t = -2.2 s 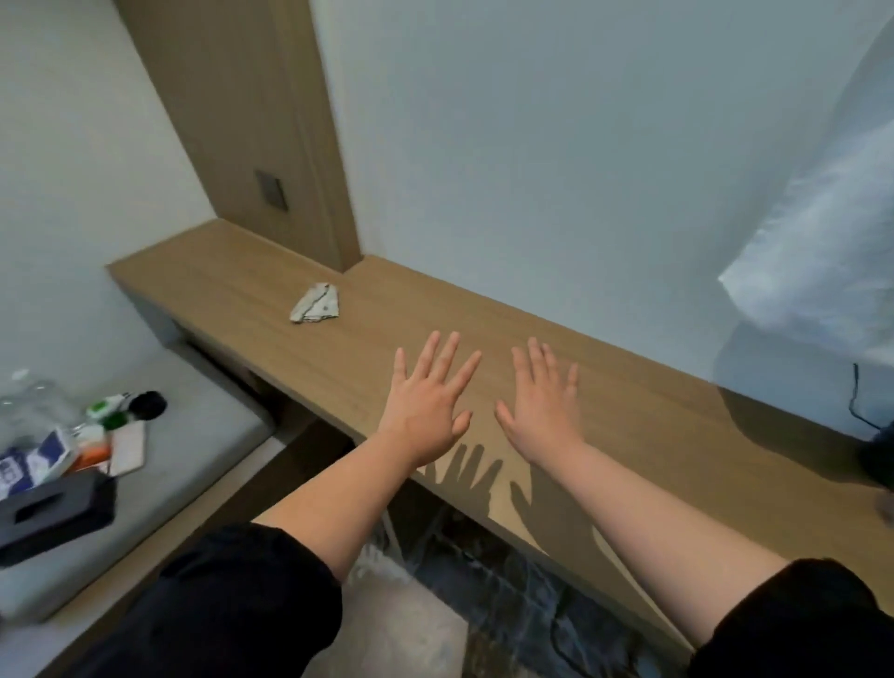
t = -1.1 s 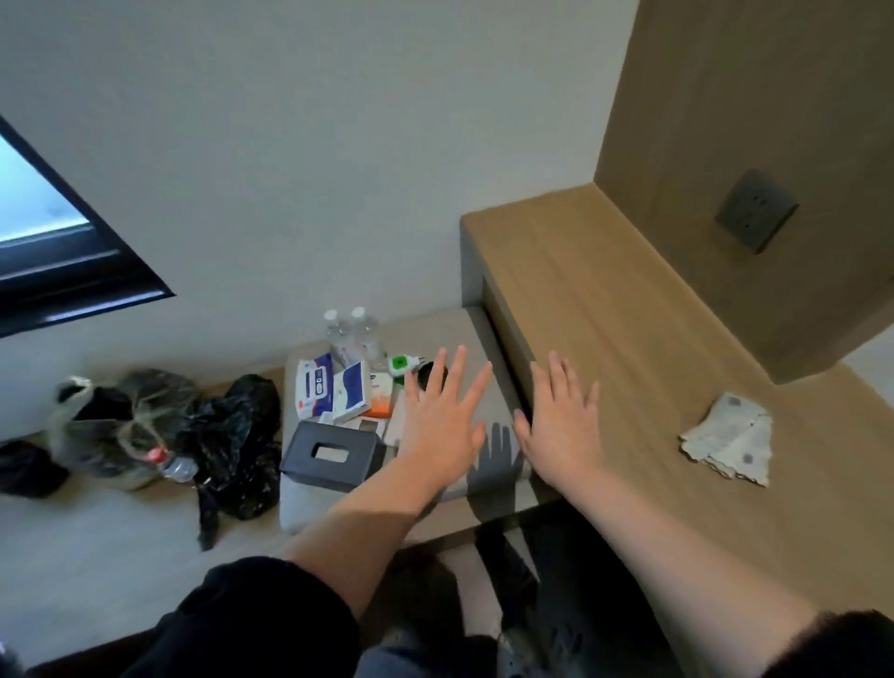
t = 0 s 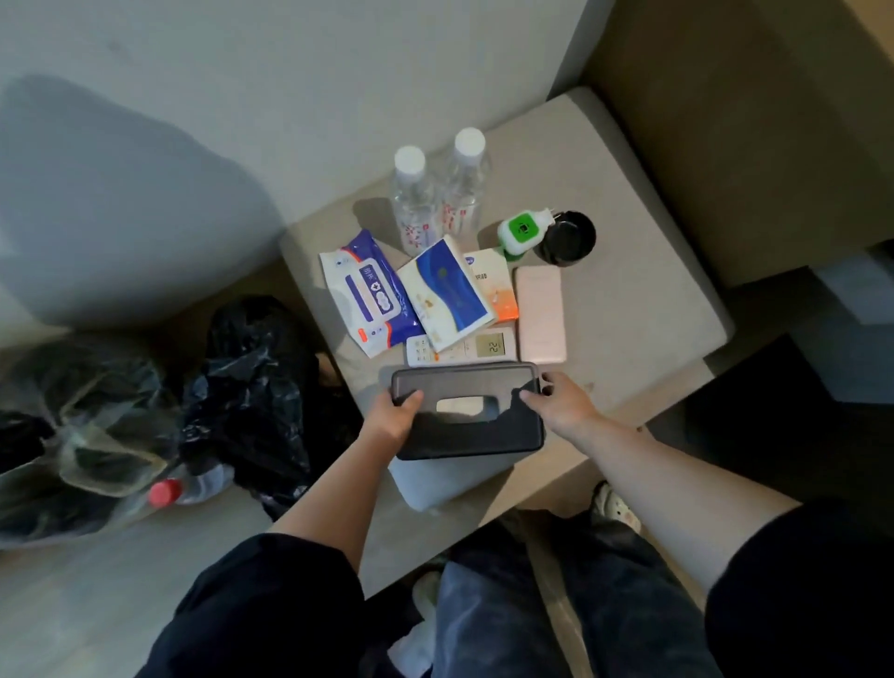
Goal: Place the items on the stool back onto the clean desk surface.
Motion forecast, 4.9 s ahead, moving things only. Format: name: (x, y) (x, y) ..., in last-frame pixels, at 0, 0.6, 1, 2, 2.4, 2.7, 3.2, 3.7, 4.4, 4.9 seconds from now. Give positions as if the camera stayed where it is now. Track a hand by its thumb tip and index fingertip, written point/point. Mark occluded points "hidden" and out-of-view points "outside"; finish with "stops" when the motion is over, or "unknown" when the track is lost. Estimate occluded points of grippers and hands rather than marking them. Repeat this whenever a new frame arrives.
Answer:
black tissue box: (467, 411) (486, 418) (554, 389) hidden hidden hidden hidden hidden hidden hidden
left hand: (419, 391)/(403, 385) (430, 397)/(422, 401) (483, 360)/(465, 361) outside unknown
right hand: (520, 390)/(538, 377) (532, 387)/(523, 398) (618, 346)/(598, 368) outside unknown

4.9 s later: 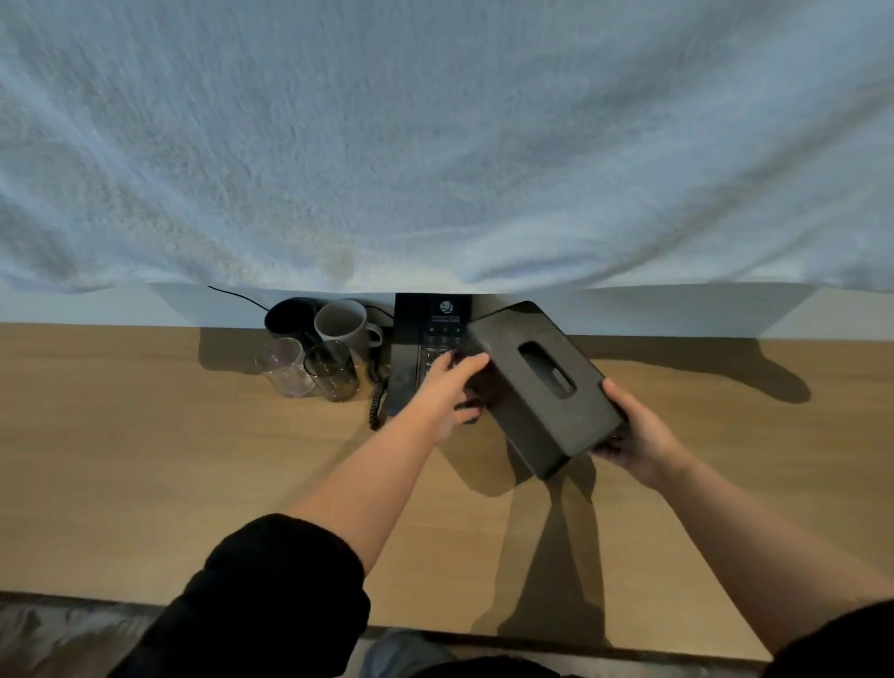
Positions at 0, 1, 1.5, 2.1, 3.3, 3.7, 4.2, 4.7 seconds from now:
black tissue box: (542, 386) (529, 385) (518, 367) (516, 357) (370, 421) hidden hidden hidden
left hand: (489, 359)/(472, 355) (493, 415)/(480, 416) (489, 402)/(474, 422) (486, 398)/(472, 411) (89, 461)/(56, 399) outside outside outside
right hand: (599, 385)/(586, 396) (564, 411)/(565, 434) (545, 403)/(549, 408) (541, 394)/(546, 397) (129, 446)/(141, 381) outside outside outside

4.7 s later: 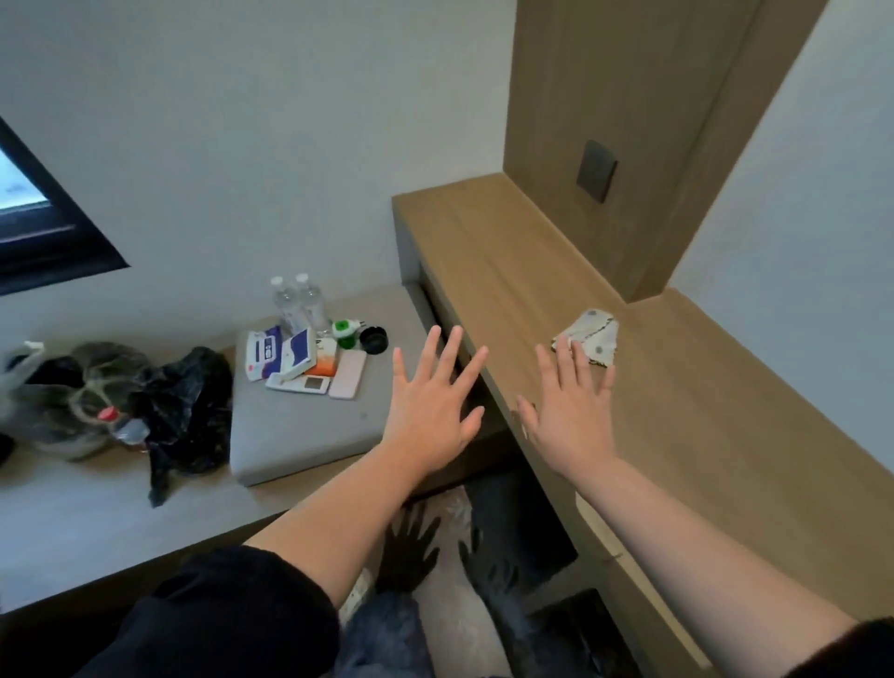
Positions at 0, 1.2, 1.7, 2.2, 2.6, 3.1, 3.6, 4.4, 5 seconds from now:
green and white plug-in mosquito repellent: (345, 333) (345, 333) (354, 333) (355, 330) (358, 285) (351, 184) (397, 201) (804, 618) outside
round black ashtray: (373, 340) (373, 340) (367, 337) (368, 338) (379, 297) (381, 212) (434, 243) outside outside
left hand: (484, 401)/(481, 340) (341, 321)/(340, 291) (338, 355)/(344, 332) (346, 331)/(350, 319) (354, 290)/(354, 277) (349, 196)/(354, 171) (396, 216)/(408, 178) (813, 662)/(831, 569) outside
right hand: (518, 392)/(543, 345) (366, 312)/(381, 291) (358, 343)/(375, 320) (361, 345)/(375, 325) (367, 304)/(384, 286) (364, 223)/(385, 194) (411, 248)/(451, 216) outside outside

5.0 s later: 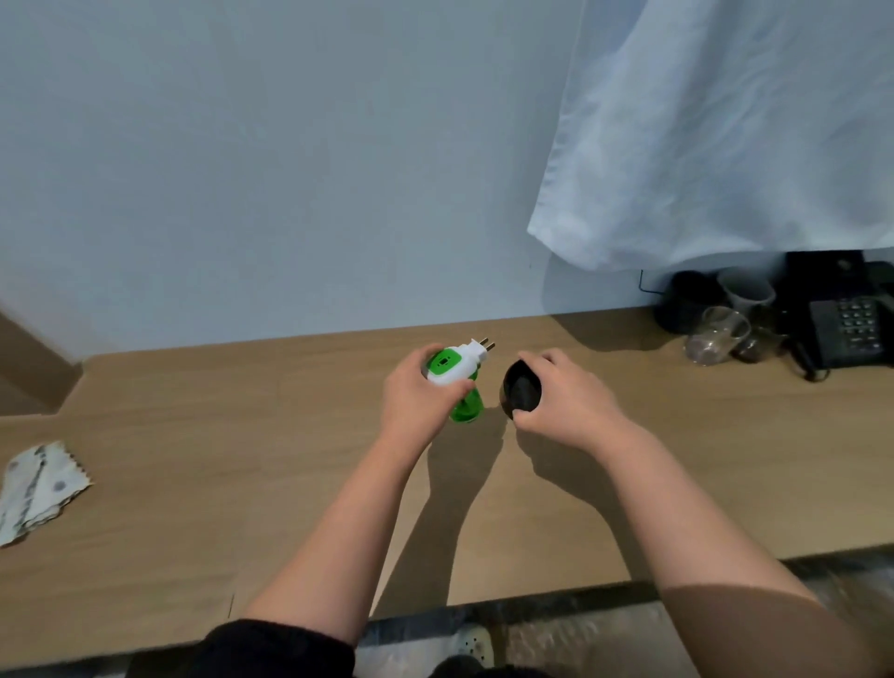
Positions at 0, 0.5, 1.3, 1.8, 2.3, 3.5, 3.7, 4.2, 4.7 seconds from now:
green and white plug-in mosquito repellent: (455, 372) (546, 361) (606, 371) (609, 374) (649, 348) (677, 329) (676, 332) (676, 332) hidden
round black ashtray: (522, 390) (596, 374) (664, 343) (644, 316) (639, 310) (639, 310) (639, 310) (639, 310) hidden
left hand: (469, 384)/(445, 347) (558, 368)/(539, 336) (624, 376)/(592, 353) (627, 379)/(594, 357) (664, 361)/(641, 335) (682, 327)/(654, 303) (685, 330)/(664, 292) (579, 418)/(551, 365) outside
right hand: (512, 409)/(517, 348) (591, 389)/(597, 339) (671, 378)/(652, 364) (662, 361)/(645, 331) (719, 347)/(704, 312) (716, 332)/(721, 292) (708, 325)/(712, 282) (588, 405)/(585, 343) outside/(232, 588)

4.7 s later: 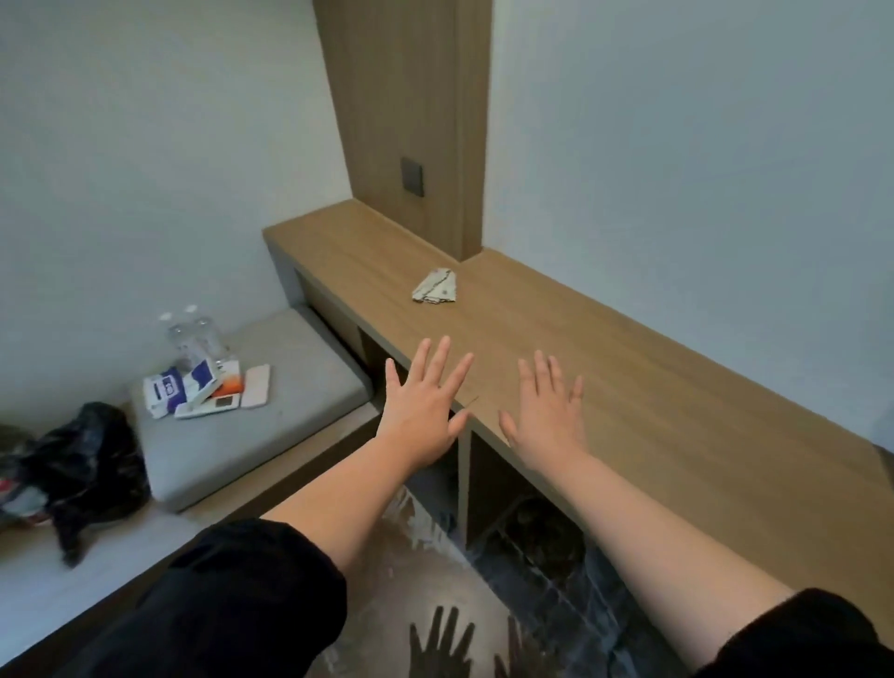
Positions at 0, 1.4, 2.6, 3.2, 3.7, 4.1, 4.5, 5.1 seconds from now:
clear water bottle with white cap: (182, 341) (182, 341) (188, 337) (189, 260) (237, 201) (378, 231) (547, 288) (768, 391)
clear water bottle with white cap: (207, 335) (207, 335) (211, 331) (219, 260) (269, 204) (418, 242) (591, 314) (831, 432)
left hand: (472, 404)/(468, 347) (160, 309)/(153, 284) (194, 339)/(187, 330) (197, 261)/(194, 249) (251, 194)/(248, 180) (395, 223)/(398, 203) (564, 291)/(573, 264) (780, 407)/(787, 377)
right hand: (498, 403)/(522, 352) (205, 304)/(217, 277) (192, 334)/(207, 320) (205, 258)/(218, 246) (254, 190)/(271, 178) (404, 219)/(432, 209) (578, 291)/(616, 285) (812, 421)/(858, 410)

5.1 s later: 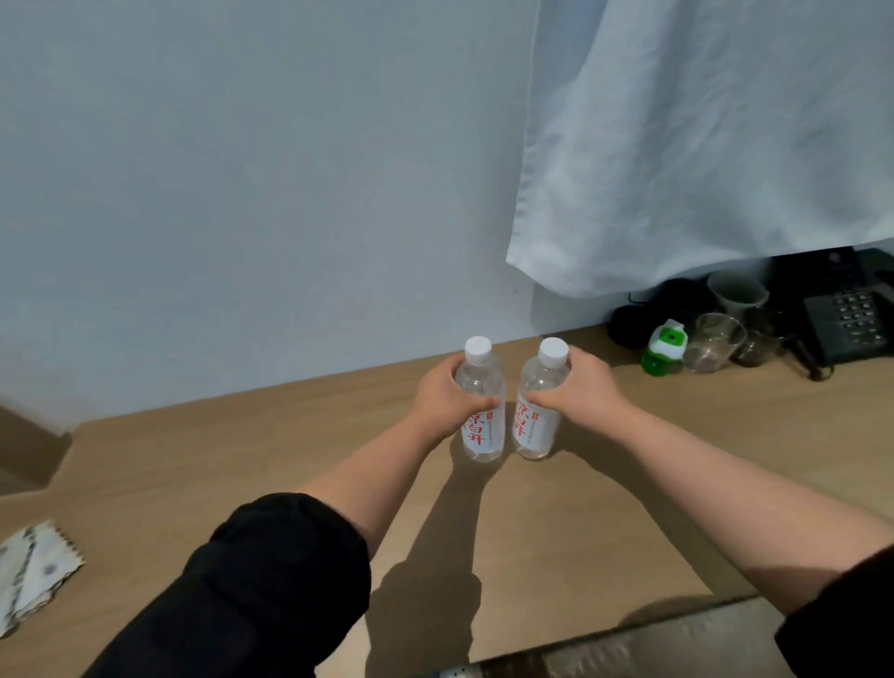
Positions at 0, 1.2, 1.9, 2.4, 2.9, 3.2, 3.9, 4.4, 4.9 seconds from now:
clear water bottle with white cap: (481, 400) (577, 341) (573, 328) (575, 326) (578, 323) (578, 323) hidden hidden hidden
clear water bottle with white cap: (541, 398) (619, 332) (610, 320) (610, 318) (608, 316) (608, 316) hidden hidden hidden
left hand: (497, 404)/(479, 366) (577, 375)/(557, 355) (563, 344)/(547, 340) (563, 362)/(549, 341) (562, 393)/(552, 352) (529, 404)/(519, 357) outside outside outside
right hand: (525, 401)/(538, 365) (601, 368)/(616, 360) (601, 349)/(604, 334) (607, 346)/(602, 338) (603, 365)/(601, 338) (567, 385)/(566, 341) outside outside outside

